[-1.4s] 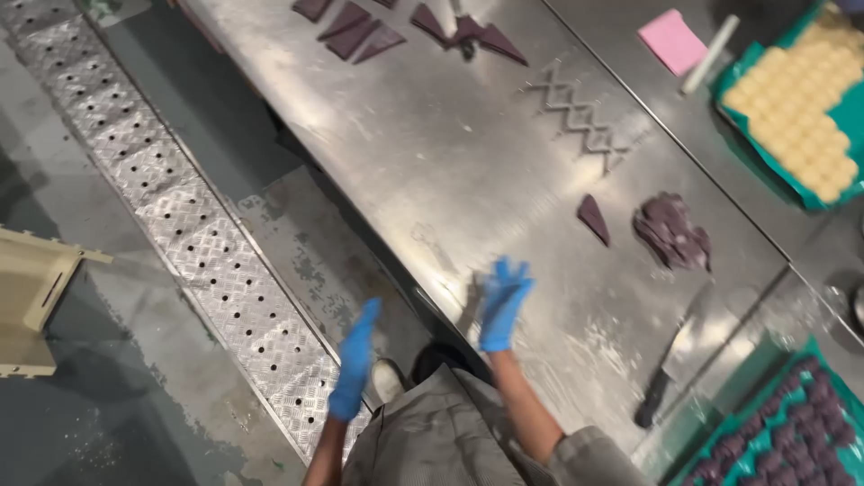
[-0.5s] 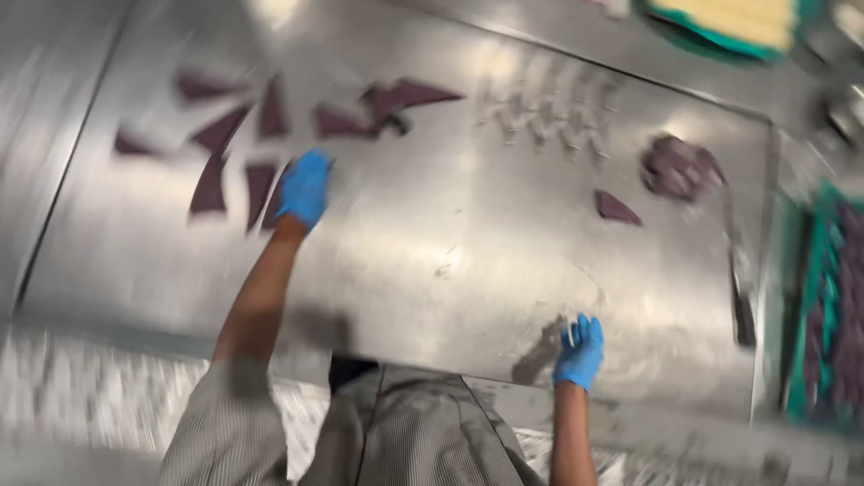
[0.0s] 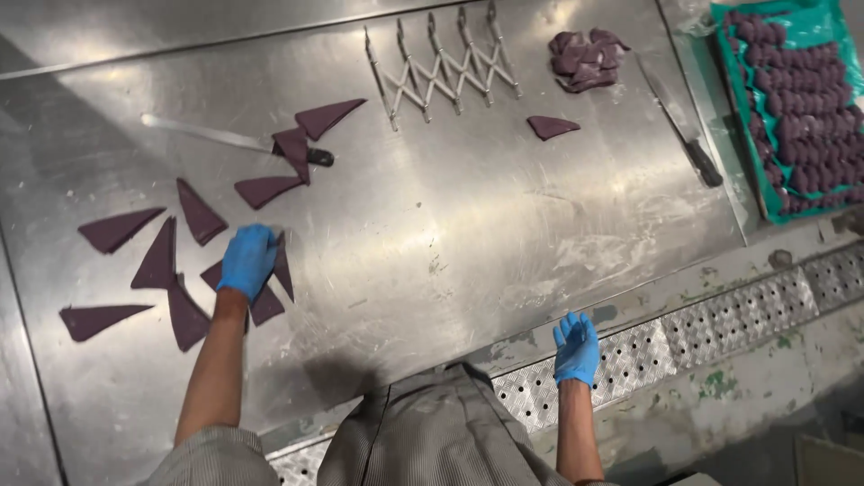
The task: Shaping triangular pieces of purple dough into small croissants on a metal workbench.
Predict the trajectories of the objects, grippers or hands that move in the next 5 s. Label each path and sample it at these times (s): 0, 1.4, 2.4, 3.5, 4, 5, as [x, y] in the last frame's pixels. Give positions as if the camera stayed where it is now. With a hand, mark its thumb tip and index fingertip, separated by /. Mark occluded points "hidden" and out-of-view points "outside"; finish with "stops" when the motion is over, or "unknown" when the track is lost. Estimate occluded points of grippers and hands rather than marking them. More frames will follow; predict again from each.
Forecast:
purple dough triangle: [282, 262] [465, 270] [430, 261] [465, 249] [472, 242] [454, 260]
left hand: [274, 243]/[270, 240] [454, 296]/[455, 279] [478, 304]/[449, 277] [448, 293]/[431, 270] [435, 290]/[441, 277] [446, 278]/[438, 268]
right hand: [589, 322]/[582, 311] [481, 269]/[461, 266] [418, 244]/[412, 251] [466, 293]/[468, 264] [473, 275]/[471, 267] [468, 273]/[466, 265]

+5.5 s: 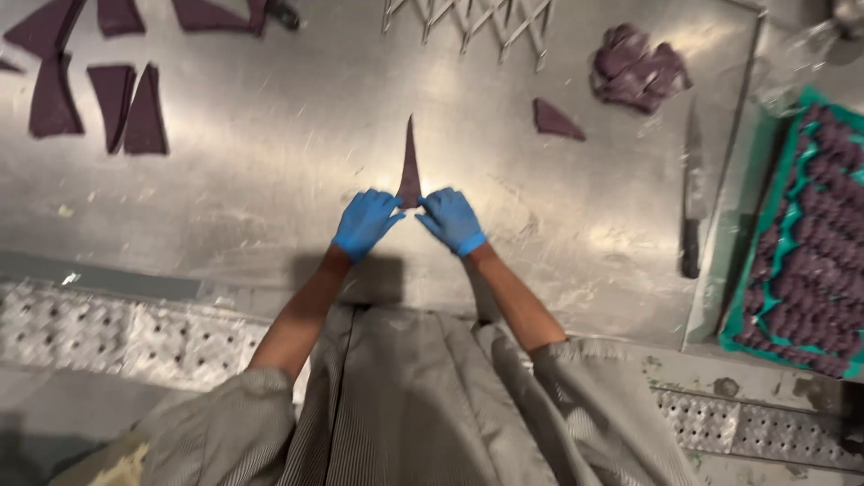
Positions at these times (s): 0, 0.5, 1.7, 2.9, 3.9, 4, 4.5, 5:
purple dough triangle: [409, 178] [411, 181] [410, 175] [416, 158] [337, 192] [338, 202] [477, 222] [694, 295]
left hand: [399, 216]/[398, 205] [407, 210]/[396, 201] [408, 199]/[412, 196] [409, 166]/[410, 154] [328, 197]/[346, 179] [329, 208]/[346, 188] [471, 222]/[488, 202] [693, 290]/[694, 272]
right hand: [416, 218]/[419, 206] [413, 213]/[425, 207] [409, 205]/[413, 197] [426, 182]/[438, 146] [344, 185]/[333, 153] [343, 193]/[333, 159] [495, 220]/[494, 182] [710, 303]/[722, 276]

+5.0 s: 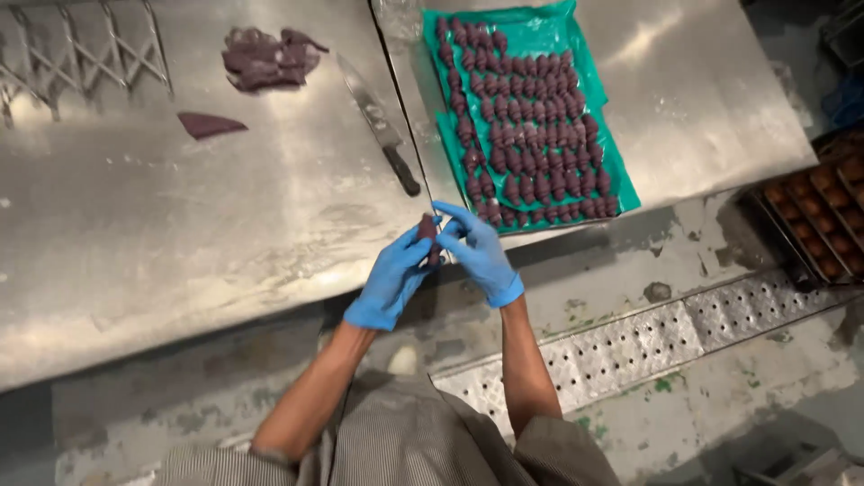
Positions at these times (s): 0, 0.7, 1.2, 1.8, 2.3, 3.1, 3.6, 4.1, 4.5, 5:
purple dough triangle: [429, 239] [536, 150] [517, 70] hidden hidden hidden hidden hidden hidden hidden
purple dough triangle: outside outside outside outside outside outside [89, 321] [66, 328] [29, 418] [186, 412]
left hand: [422, 236]/[432, 215] [525, 145]/[531, 136] [429, 183]/[418, 173] [345, 312]/[327, 314] [272, 295]/[264, 275] outside [122, 482]/[115, 470] [92, 470]/[97, 452] [100, 423]/[127, 392] [182, 424]/[196, 391]
right hand: [436, 239]/[432, 208] [548, 153]/[541, 134] [519, 65]/[519, 77] [487, 42]/[489, 51] [248, 290]/[229, 265] [42, 300]/[16, 279] [39, 312]/[27, 302] [45, 310]/[38, 308] [67, 433]/[57, 432] [236, 368]/[225, 395]

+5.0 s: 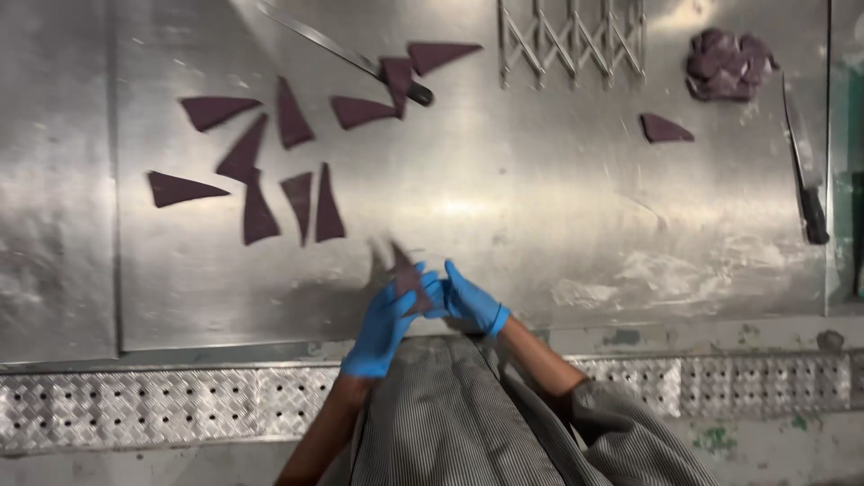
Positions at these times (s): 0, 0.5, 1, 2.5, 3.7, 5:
purple dough triangle: [409, 281] [523, 223] [506, 203] [504, 200] [499, 191] [499, 186]
left hand: [409, 289]/[417, 266] [479, 253]/[490, 251] [508, 282]/[490, 244] [459, 242]/[462, 237] [474, 237]/[465, 231] [479, 222]/[473, 202]
right hand: [445, 263]/[425, 282] [486, 207]/[470, 208] [475, 191]/[464, 193] [495, 246]/[494, 236] [483, 237]/[492, 228] [479, 221]/[480, 205]

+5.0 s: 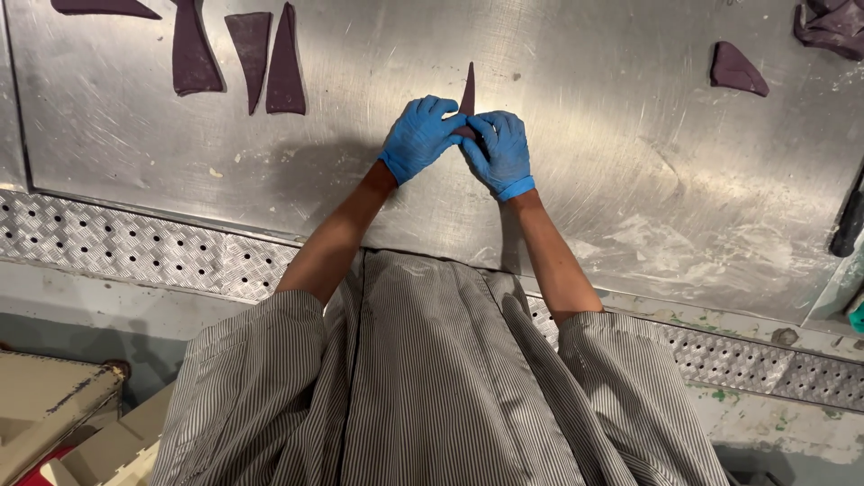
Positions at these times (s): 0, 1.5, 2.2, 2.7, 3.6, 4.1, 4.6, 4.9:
purple dough triangle: [466, 116] [434, 108] [554, 149] [798, 210] hidden hidden hidden hidden
purple dough triangle: [248, 51] [248, 51] [248, 51] [248, 51] [248, 51] [248, 51] [248, 51] outside
left hand: [463, 142]/[464, 115] [431, 116]/[442, 92] [541, 142]/[565, 129] [754, 189]/[747, 185] [553, 156]/[543, 137] [308, 60]/[314, 70] outside outside
right hand: [463, 141]/[469, 122] [450, 118]/[448, 71] [571, 152]/[578, 120] [814, 207]/[796, 205] outside unknown

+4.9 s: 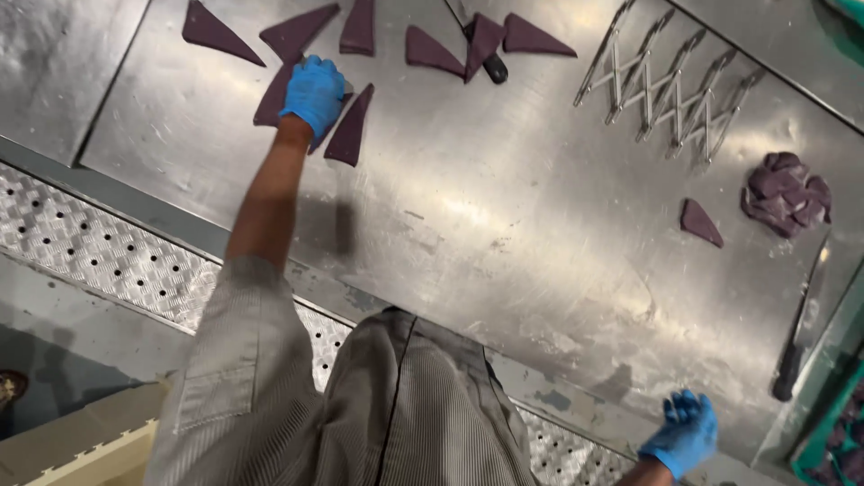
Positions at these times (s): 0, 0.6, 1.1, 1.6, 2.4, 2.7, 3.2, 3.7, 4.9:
purple dough triangle: [343, 99] [300, 303] [480, 360] [512, 333] [492, 304] [490, 290] [507, 296] [494, 296] [489, 283]
left hand: [337, 90]/[332, 87] [288, 152]/[295, 161] [458, 334]/[453, 316] [482, 343]/[469, 315] [515, 337]/[500, 297] [517, 332]/[501, 290] [478, 318]/[467, 283] [464, 293]/[465, 284] [477, 285]/[466, 278]
right hand: [710, 406]/[705, 397] [533, 327]/[522, 316] [476, 303]/[462, 295] [477, 256]/[466, 253] [482, 236]/[473, 235] [485, 191]/[475, 195] [492, 318]/[505, 281] [499, 300]/[501, 291] [489, 285]/[497, 279]

